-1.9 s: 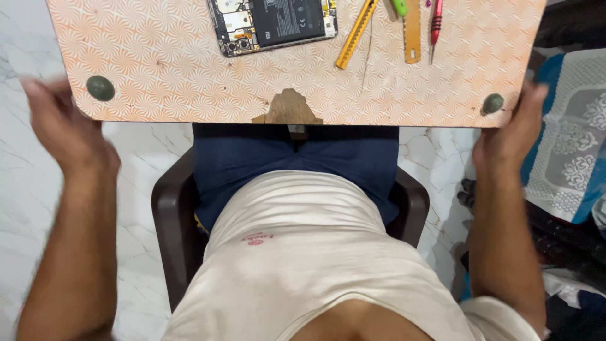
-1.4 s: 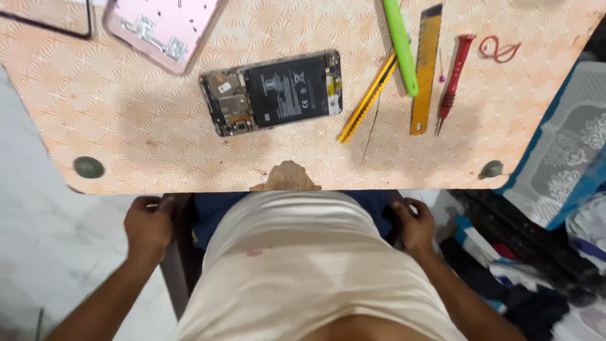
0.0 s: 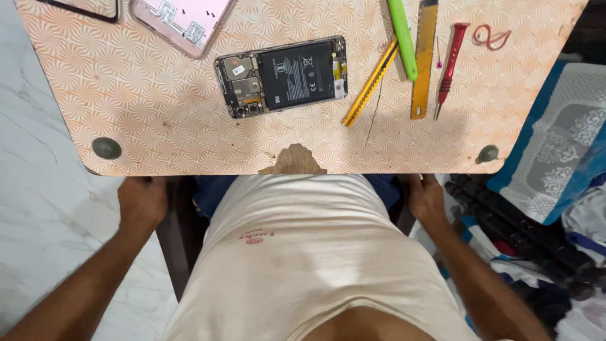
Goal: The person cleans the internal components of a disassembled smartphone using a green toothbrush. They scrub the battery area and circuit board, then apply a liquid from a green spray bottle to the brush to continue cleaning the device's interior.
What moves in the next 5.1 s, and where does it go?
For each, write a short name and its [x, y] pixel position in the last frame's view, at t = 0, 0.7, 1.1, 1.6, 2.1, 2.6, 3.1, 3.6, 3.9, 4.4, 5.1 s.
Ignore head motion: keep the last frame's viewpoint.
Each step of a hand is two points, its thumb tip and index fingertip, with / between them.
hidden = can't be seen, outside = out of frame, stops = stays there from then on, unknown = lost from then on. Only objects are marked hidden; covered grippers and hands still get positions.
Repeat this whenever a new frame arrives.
opened smartphone with black battery: [281, 77] [281, 77] [281, 77] [318, 83] [303, 109] [309, 125] [307, 123] [294, 143] [288, 139] [288, 137] [303, 119]
green toothbrush: [401, 30] [401, 30] outside [448, 32] [428, 59] [461, 82] [423, 64] [487, 86] [470, 77] [438, 98] [438, 80]
dark brown plastic armchair: [180, 237] [169, 248] stops
left hand: [173, 162]/[166, 164] [256, 110]/[254, 73] [309, 99]/[306, 19] [300, 91]/[295, 42] [324, 100]/[328, 59] [340, 108]/[373, 79] [344, 93]/[366, 81] [345, 110]/[367, 103] [350, 110]/[361, 103] [348, 109]/[359, 100] [359, 78]/[364, 70]
right hand: [413, 168]/[414, 167] [428, 61]/[443, 46] outside [442, 64]/[449, 33] [437, 92]/[431, 59] [459, 100]/[470, 75] [444, 87]/[424, 59] [516, 89]/[496, 91] [523, 92]/[489, 86] [487, 104]/[453, 104] [468, 100]/[448, 91]

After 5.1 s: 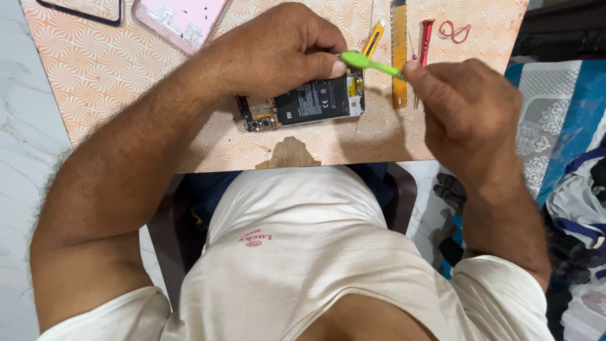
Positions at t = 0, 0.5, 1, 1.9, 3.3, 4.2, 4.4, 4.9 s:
opened smartphone with black battery: [300, 97] [302, 92] [300, 103] [296, 103] [291, 103] [291, 100] [293, 94] [305, 78]
green toothbrush: [404, 74] [406, 71] [420, 76] [414, 66] [412, 55] [408, 64] [413, 67] [404, 62]
left hand: [342, 69]/[345, 67] [341, 68]/[343, 63] [347, 78]/[358, 70] [342, 83]/[359, 70] [343, 86]/[356, 75] [340, 80]/[352, 64] [340, 68]/[350, 54] [337, 40]/[346, 26]
right hand: [427, 79]/[410, 68] [426, 80]/[408, 70] [444, 79]/[428, 73] [446, 65]/[426, 63] [436, 50]/[418, 52] [433, 62]/[416, 60] [430, 68]/[415, 63] [416, 77]/[409, 61]

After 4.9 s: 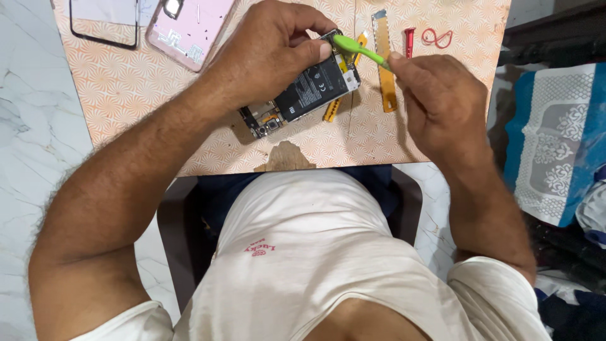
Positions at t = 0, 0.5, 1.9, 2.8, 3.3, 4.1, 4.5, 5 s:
opened smartphone with black battery: [298, 87] [303, 87] [291, 93] [288, 99] [291, 98] [291, 98] [288, 116] [282, 130]
green toothbrush: [390, 65] [388, 68] [385, 66] [388, 68] [386, 61] [385, 65] [410, 76] [389, 80]
left hand: [326, 50]/[334, 36] [325, 52]/[330, 44] [317, 61]/[325, 55] [316, 66]/[327, 53] [320, 67]/[330, 58] [318, 67]/[327, 59] [324, 89]/[333, 84] [323, 111]/[340, 100]
right hand: [404, 80]/[393, 64] [401, 78]/[395, 63] [398, 76]/[386, 65] [410, 71]/[395, 62] [407, 72]/[391, 64] [417, 72]/[397, 65] [437, 69]/[417, 71] [432, 65]/[401, 69]

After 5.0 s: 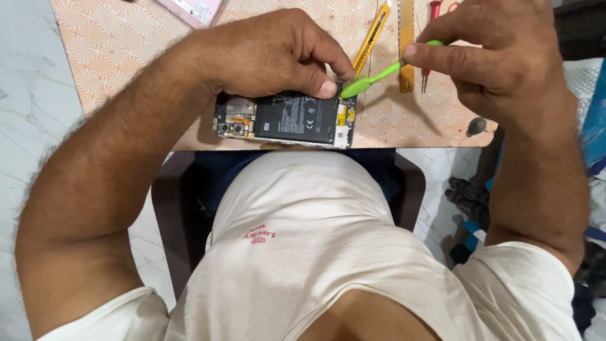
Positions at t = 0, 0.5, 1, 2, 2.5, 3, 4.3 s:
opened smartphone with black battery: [286, 114] [282, 117] [279, 114] [281, 114] [281, 112] [296, 100] [288, 110]
green toothbrush: [404, 62] [417, 53] [406, 50] [399, 61] [405, 58] [384, 104] [420, 67]
left hand: [332, 95]/[350, 82] [330, 101]/[349, 90] [328, 98]/[347, 89] [330, 97]/[345, 89] [328, 92]/[330, 87] [332, 77]/[334, 70] [335, 109]/[327, 97]
right hand: [453, 47]/[420, 50] [455, 43]/[423, 48] [452, 41]/[418, 46] [447, 40]/[415, 46] [443, 46]/[420, 49] [392, 102]/[385, 96] [462, 48]/[434, 50]

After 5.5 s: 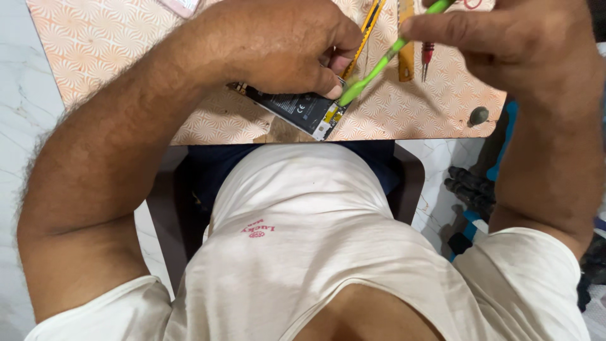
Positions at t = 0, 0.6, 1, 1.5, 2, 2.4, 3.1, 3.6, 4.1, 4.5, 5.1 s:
green toothbrush: [401, 43] [400, 38] [401, 32] [400, 36] [402, 40] [418, 31] [402, 37] [402, 31] [403, 29] [400, 34] [398, 36]
right hand: [456, 25]/[421, 27] [461, 14]/[424, 21] [465, 4]/[431, 10] [468, 10]/[431, 14] [465, 14]/[428, 15] [464, 16]/[430, 19] [456, 9]/[424, 16] [462, 6]/[427, 13] [460, 17]/[423, 20] [464, 11]/[428, 15] [459, 3]/[423, 15]

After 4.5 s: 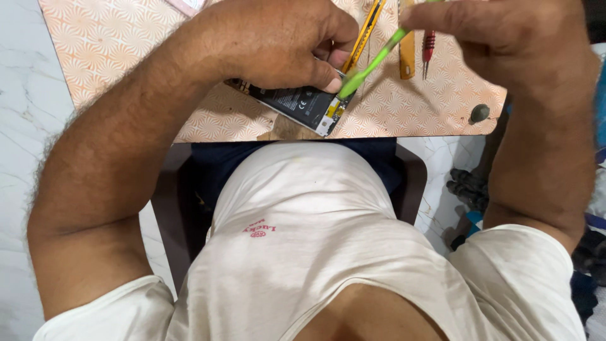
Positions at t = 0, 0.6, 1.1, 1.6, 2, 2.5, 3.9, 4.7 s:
left hand: [340, 89]/[331, 70] [341, 87]/[330, 67] [341, 83]/[331, 63] [341, 84]/[332, 64] [342, 81]/[331, 61] [339, 74]/[329, 53] [336, 76]/[324, 56] [336, 87]/[329, 66]
right hand: [461, 12]/[425, 16] [456, 5]/[421, 17] [475, 13]/[435, 18] [468, 9]/[433, 12] [463, 16]/[427, 19] [462, 14]/[429, 17] [461, 18]/[430, 17] [448, 17]/[411, 23]

